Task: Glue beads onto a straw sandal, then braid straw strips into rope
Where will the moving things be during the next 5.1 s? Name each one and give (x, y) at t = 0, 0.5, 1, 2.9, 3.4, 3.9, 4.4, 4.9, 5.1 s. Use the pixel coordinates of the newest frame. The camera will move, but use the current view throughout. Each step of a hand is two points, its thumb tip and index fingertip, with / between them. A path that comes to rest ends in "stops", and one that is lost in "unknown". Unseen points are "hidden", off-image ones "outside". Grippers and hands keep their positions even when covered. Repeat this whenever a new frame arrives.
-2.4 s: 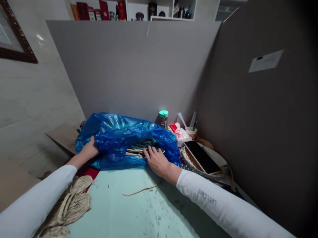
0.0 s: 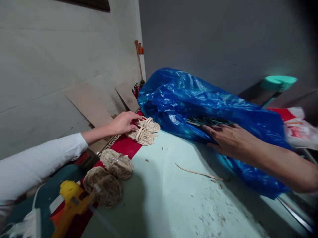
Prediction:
blue plastic bag: (206, 116) (207, 118) (208, 119) (210, 122) stops
beaded straw sandal: (117, 163) (117, 166) (119, 165) (130, 143) stops
beaded straw sandal: (103, 186) (103, 186) (106, 193) (120, 164) (120, 164) (119, 161) (118, 158) stops
yellow glue gun: (71, 204) (71, 204) (71, 204) (62, 219) (65, 213) (85, 193) (97, 181) (92, 190) (93, 192)
left hand: (138, 127)/(144, 123) (103, 173)/(114, 157) (110, 180)/(120, 156) (62, 226)/(55, 226) (64, 229)/(45, 235) (80, 209)/(81, 197) (95, 195)/(95, 182) (78, 205)/(85, 190) (89, 210)/(98, 187)
right hand: (209, 142)/(202, 128) (214, 148)/(203, 131) (216, 151)/(204, 137) (208, 172)/(194, 167) (140, 177)/(129, 172) (134, 177)/(128, 173) (127, 177)/(124, 173) (172, 208)/(167, 205) outside

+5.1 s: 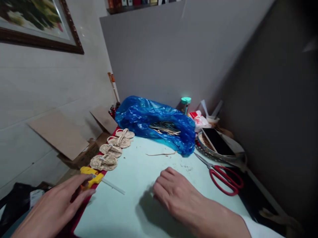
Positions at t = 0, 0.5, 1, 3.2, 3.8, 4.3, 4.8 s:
blue plastic bag: (155, 123) (155, 123) (155, 123) (155, 123) (155, 123) (155, 123) (151, 117)
yellow glue gun: (91, 177) (91, 171) (91, 171) (91, 171) (91, 171) (91, 171) hidden
thin straw scrap: (161, 155) (161, 155) hidden hidden (277, 189) hidden hidden
red-handled scissors: (220, 175) (220, 175) (220, 175) (220, 175) (210, 166) (205, 164) (205, 164)
left hand: (91, 186)/(93, 179) (156, 157)/(157, 151) (173, 169)/(176, 174) outside/(262, 225) (218, 179)/(217, 174) (194, 172)/(198, 176) (156, 131)/(165, 132)
right hand: (162, 199)/(162, 202) (184, 190)/(182, 191) (178, 168)/(174, 161) unknown

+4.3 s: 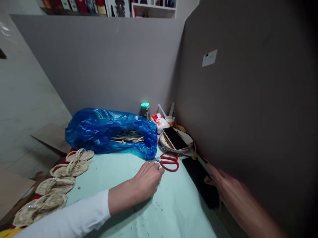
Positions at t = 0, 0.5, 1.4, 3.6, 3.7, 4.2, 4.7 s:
left hand: (155, 176)/(160, 177) (116, 143)/(127, 143) (121, 126)/(125, 127) (127, 117)/(126, 115) (127, 117)/(126, 115) (124, 119)/(124, 119) (123, 120)/(123, 118)
right hand: (222, 181)/(201, 168) (141, 147)/(137, 150) (136, 135)/(137, 134) (129, 131)/(129, 129) (130, 127)/(130, 127) (128, 130)/(128, 130) (128, 131)/(124, 131)

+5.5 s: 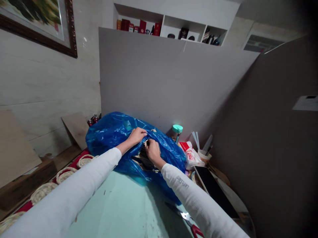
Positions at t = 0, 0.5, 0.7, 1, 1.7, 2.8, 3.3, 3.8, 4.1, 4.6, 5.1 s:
blue plastic bag: (131, 147) (131, 147) (131, 147) (130, 147) (131, 147) (141, 156) stops
wide dried straw strip: hidden hidden hidden hidden (193, 140) outside outside outside outside outside outside
left hand: (149, 134)/(148, 133) (150, 135)/(149, 133) (150, 136)/(149, 133) (150, 135)/(149, 133) (152, 147)/(151, 149) outside outside (144, 237)/outside outside/(151, 235) outside outside
right hand: (148, 145)/(146, 145) (154, 147)/(151, 147) (152, 152)/(152, 150) (155, 151)/(153, 150) (220, 148)/(216, 147) outside outside outside outside outside outside

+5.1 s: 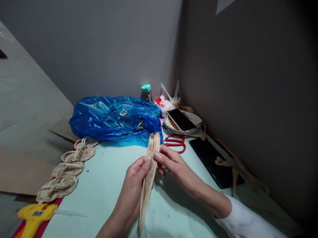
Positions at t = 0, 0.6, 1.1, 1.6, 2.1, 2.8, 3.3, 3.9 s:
wide dried straw strip: (150, 175) (173, 161) (162, 160) (158, 172) (148, 185) (144, 198) (141, 210) (156, 174)
left hand: (152, 159)/(157, 164) (177, 183)/(178, 198) (158, 161)/(156, 164) (150, 156)/(152, 160) (147, 152)/(152, 155) (160, 165)/(160, 175) (161, 169)/(159, 183) (157, 168)/(161, 180)
right hand: (155, 153)/(155, 161) (169, 140)/(172, 142) (158, 150)/(158, 154) (154, 156)/(156, 162) (144, 174)/(153, 194) (153, 157)/(159, 167) (155, 158)/(163, 168) (161, 152)/(161, 157)

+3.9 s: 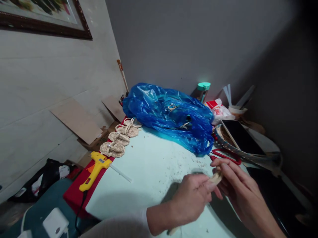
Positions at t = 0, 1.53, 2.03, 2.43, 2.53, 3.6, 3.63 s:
wide dried straw strip: (209, 185) (220, 185) (214, 163) (209, 137) (210, 139) (222, 167) (222, 167)
left hand: (217, 182)/(218, 196) (239, 171)/(230, 178) (224, 147)/(241, 154) (210, 141)/(213, 144) unknown

